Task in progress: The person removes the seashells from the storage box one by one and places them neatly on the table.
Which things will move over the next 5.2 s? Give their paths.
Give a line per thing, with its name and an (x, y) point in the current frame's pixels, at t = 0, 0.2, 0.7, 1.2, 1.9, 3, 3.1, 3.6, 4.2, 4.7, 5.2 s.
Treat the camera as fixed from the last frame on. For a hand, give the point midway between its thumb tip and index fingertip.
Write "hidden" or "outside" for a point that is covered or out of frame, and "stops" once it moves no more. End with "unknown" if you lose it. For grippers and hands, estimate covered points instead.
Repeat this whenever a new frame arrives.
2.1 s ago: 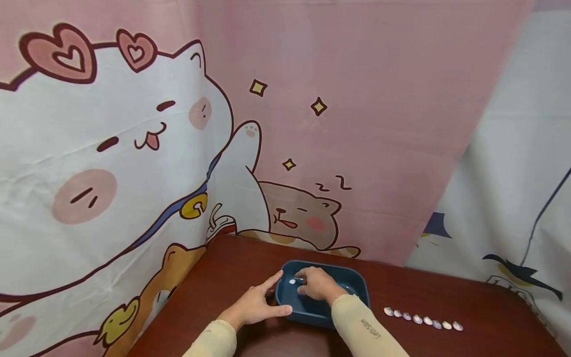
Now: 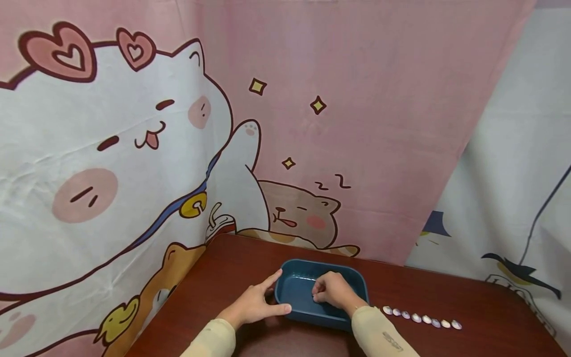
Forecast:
small white seashell: (314, 296) (318, 297) (316, 295) (313, 295) (315, 296) (483, 324) (483, 331) (472, 326) stops
right hand: (320, 299) (320, 300) (321, 298) (318, 298) (320, 300) (486, 332) (485, 335) (475, 333) stops

